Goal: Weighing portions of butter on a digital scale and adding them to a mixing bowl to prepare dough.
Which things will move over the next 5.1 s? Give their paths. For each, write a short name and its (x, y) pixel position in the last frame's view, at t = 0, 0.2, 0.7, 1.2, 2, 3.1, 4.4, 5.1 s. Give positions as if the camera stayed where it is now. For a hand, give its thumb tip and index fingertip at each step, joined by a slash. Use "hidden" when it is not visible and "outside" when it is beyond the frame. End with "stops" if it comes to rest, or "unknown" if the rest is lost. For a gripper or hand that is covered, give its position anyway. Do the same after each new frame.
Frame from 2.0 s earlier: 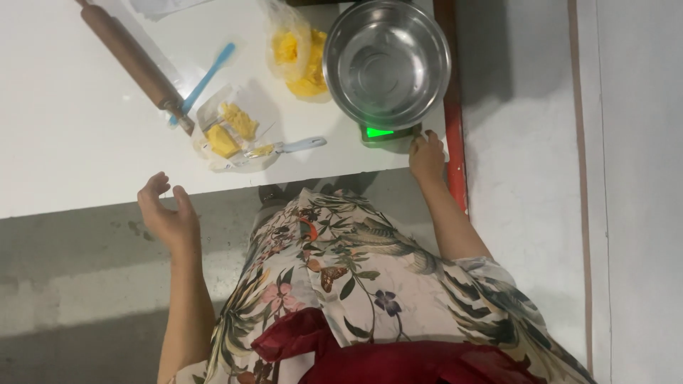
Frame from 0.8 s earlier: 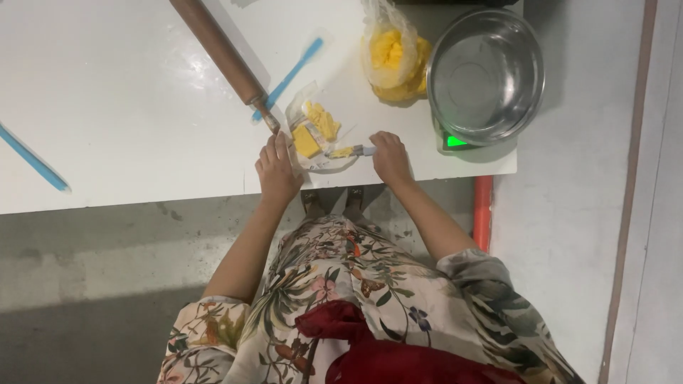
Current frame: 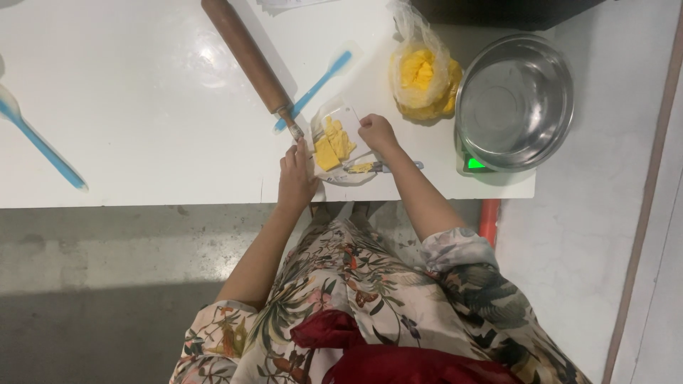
white plastic dough scraper: (341, 128) (342, 129) (371, 142) (516, 117) (529, 102) (556, 94) (516, 109) (537, 77)
portion of chopped butter pieces: (338, 139) (338, 140) (363, 138) (517, 116) (529, 122) (588, 140) stops
left hand: (316, 180)/(299, 138) (316, 180)/(298, 138) (311, 184)/(291, 144) (301, 187)/(270, 146) (337, 164)/(319, 129) (463, 146)/(480, 117) (474, 125)/(519, 109) (485, 105)/(541, 109)
right hand: (361, 130)/(362, 124) (360, 132)/(359, 125) (387, 136)/(384, 131) (529, 126)/(528, 121) (547, 111)/(549, 102) (575, 113)/(582, 105) (533, 118)/(532, 112) (550, 92)/(549, 87)

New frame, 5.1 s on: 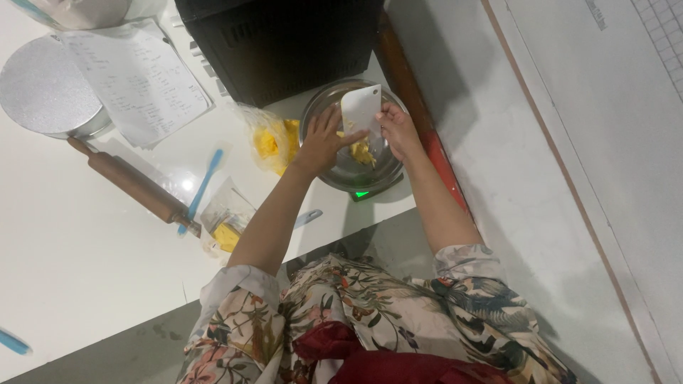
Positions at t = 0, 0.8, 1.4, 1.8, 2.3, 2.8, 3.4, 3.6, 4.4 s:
white plastic dough scraper: (361, 109) (362, 113) (380, 117) (367, 132) (374, 127) (373, 120) (375, 129) (370, 133) (368, 125)
left hand: (327, 147)/(368, 132) (328, 155)/(364, 132) (347, 152)/(353, 130) (351, 150)/(358, 128) (337, 147)/(359, 121) (332, 157)/(368, 141) (348, 153)/(354, 129) (350, 146)/(358, 130) (340, 149)/(343, 132)
right hand: (377, 115)/(376, 111) (379, 114)/(377, 111) (393, 121)/(395, 119) (377, 140)/(381, 138) (390, 128)/(390, 123) (388, 121)/(389, 117) (384, 133)/(388, 129) (378, 140)/(383, 138) (381, 131)/(384, 125)

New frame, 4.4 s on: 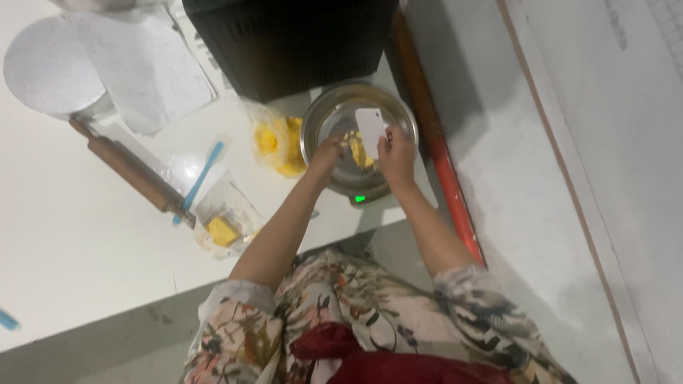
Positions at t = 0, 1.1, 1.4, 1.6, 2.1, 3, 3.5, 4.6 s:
white plastic dough scraper: (371, 131) (323, 137) (246, 167) (238, 190) (249, 187) (261, 189) (259, 188) hidden
small knife with pale blue handle: (313, 214) (313, 214) (313, 214) (313, 214) (311, 226) (351, 229) (326, 218) (381, 187)
left hand: (342, 153)/(347, 135) (208, 200)/(210, 178) (184, 243)/(182, 227) (195, 256)/(190, 239) (197, 256)/(191, 237) (242, 193)/(250, 168) (240, 201)/(244, 170) (319, 170)/(323, 157)
right hand: (383, 139)/(387, 133) (340, 146)/(338, 136) (254, 186)/(250, 181) (250, 186)/(244, 178) (292, 236)/(284, 228) (340, 246)/(340, 240) (318, 227)/(320, 219) (357, 198)/(366, 192)

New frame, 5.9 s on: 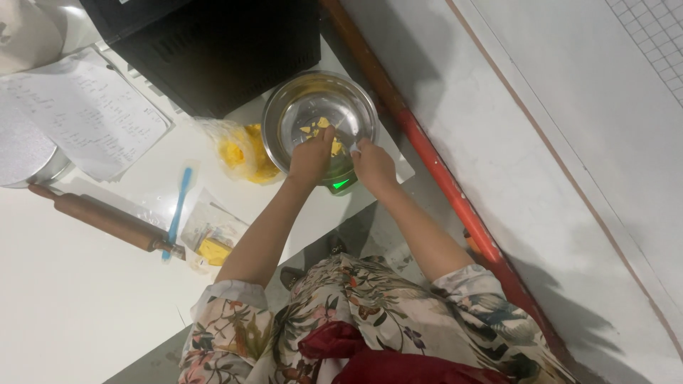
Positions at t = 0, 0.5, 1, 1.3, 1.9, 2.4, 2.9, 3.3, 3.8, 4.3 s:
white plastic dough scraper: hidden (315, 127) (301, 126) (302, 126) (294, 137) (326, 129) (320, 139) (314, 148) (273, 130) (188, 210)
small knife with pale blue handle: (353, 148) (338, 155) (346, 159) (346, 156) (345, 150) (345, 146) (374, 136) (351, 152) (361, 142) (274, 203)
left hand: (325, 147)/(329, 132) (308, 131)/(300, 126) (293, 131)/(286, 125) (292, 130)/(288, 121) (284, 140)/(282, 134) (312, 146)/(315, 130) (311, 146)/(315, 140) (304, 165)/(312, 153) (255, 154)/(255, 146) (188, 217)/(182, 215)
right hand: (354, 152)/(360, 150) (348, 173)/(354, 169) (349, 164)/(356, 160) (346, 159)/(348, 161) (347, 151)/(348, 152) (346, 152)/(354, 148) (373, 148)/(381, 145) (361, 164)/(365, 155) (362, 155)/(369, 148) (290, 206)/(295, 203)

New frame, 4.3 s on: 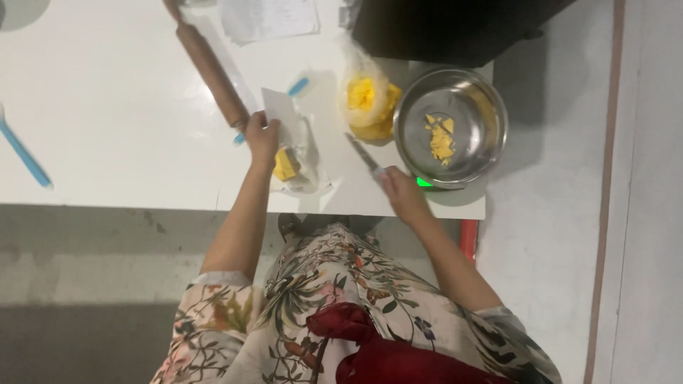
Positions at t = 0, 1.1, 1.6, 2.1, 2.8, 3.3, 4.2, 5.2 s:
small knife with pale blue handle: (370, 163) (294, 164) (295, 164) (291, 167) (295, 168) (293, 168) (289, 168) (294, 173)
left hand: (276, 120)/(271, 114) (335, 170)/(332, 172) (332, 167)/(331, 173) (333, 176)/(331, 182) (334, 174)/(332, 180) (324, 163)/(321, 163) (322, 177)/(328, 184) (323, 185)/(322, 191)
right hand: (385, 175)/(387, 175) (307, 202)/(309, 200) (306, 204)/(307, 203) (297, 198)/(297, 188) (303, 200)/(306, 189) (308, 206)/(311, 205) (306, 199)/(302, 184) (302, 200)/(302, 186)

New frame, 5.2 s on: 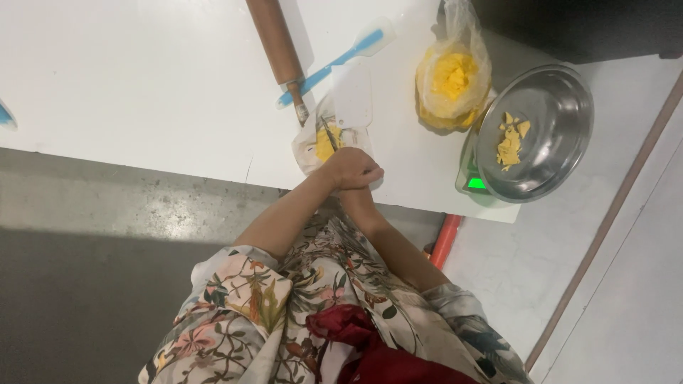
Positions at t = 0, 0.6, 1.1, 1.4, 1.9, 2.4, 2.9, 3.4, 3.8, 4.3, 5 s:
white plastic dough scraper: (351, 94) (351, 94) (351, 94) (351, 94) (351, 94) (351, 94) (351, 94) (351, 94) (351, 94) (356, 93) (356, 74)
small knife with pale blue handle: (332, 140) (331, 139) (333, 145) (334, 148) (337, 156) (335, 156) (347, 151) (379, 156) (418, 160) (530, 181) (532, 168)
left hand: (380, 171)/(372, 174) (379, 171)/(369, 173) (355, 153)/(356, 149) (304, 168)/(295, 132) (316, 173)/(302, 133) (316, 172)/(305, 137) (315, 174)/(302, 138) (315, 174)/(302, 139) (323, 174)/(303, 134) (351, 101)/(338, 68) (344, 93)/(314, 50)
right hand: (339, 173)/(339, 156) (337, 174)/(338, 155) (334, 169)/(337, 164) (342, 164)/(346, 168) (344, 172)/(348, 182) (339, 171)/(346, 181) (358, 162)/(355, 185) (383, 171)/(392, 171) (415, 182)/(425, 178) (523, 193)/(527, 191) (527, 182)/(528, 180)

